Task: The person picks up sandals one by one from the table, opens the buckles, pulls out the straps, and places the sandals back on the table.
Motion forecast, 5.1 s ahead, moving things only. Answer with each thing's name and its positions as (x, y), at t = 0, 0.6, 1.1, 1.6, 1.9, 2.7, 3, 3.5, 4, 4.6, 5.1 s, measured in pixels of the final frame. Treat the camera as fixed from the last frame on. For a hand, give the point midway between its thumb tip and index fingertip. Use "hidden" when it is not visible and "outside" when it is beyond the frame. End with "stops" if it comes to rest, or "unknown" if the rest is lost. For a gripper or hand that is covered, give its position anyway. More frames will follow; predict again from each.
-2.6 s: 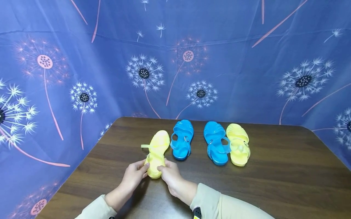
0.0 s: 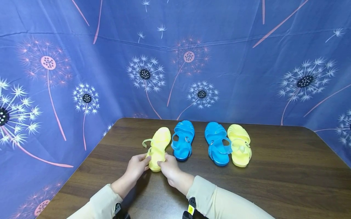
yellow sandal: (159, 149) (160, 146) (160, 145) (161, 143) (161, 142) (162, 140) stops
left hand: (153, 157) (154, 154) (154, 153) (154, 151) (155, 150) (156, 147) (157, 147) (157, 145) (157, 144) (156, 144) (152, 138)

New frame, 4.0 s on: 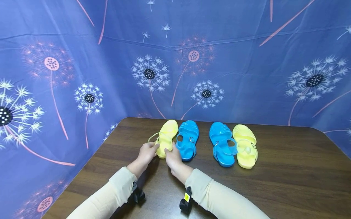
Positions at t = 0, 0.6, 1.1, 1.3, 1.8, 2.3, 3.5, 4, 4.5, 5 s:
left hand: (161, 145) (161, 145) (156, 139) (157, 137) (162, 133) (172, 134) (181, 141) (184, 143) (186, 143) (188, 144)

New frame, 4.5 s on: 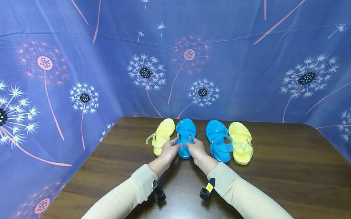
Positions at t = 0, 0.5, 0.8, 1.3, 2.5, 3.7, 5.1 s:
blue sandal: (185, 139) (186, 138) (186, 139) (187, 140) (189, 145) (190, 150) (190, 158)
left hand: (183, 141) (184, 142) (185, 143) (186, 145) (187, 150) (187, 156) (189, 165)
right hand: (194, 141) (193, 142) (194, 142) (196, 144) (198, 150) (199, 155) (200, 163)

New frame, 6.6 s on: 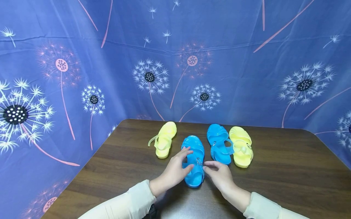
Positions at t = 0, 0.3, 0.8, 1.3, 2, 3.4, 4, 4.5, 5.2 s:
left hand: (197, 159) (202, 159) (205, 161) stops

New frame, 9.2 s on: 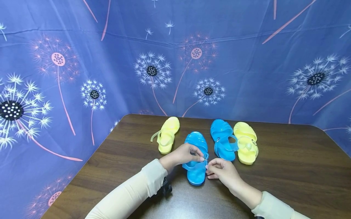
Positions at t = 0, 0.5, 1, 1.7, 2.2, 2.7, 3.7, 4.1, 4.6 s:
right hand: (210, 168) (210, 165) (210, 163) (210, 158) (211, 156) (212, 155) (209, 159) (207, 160) (205, 161)

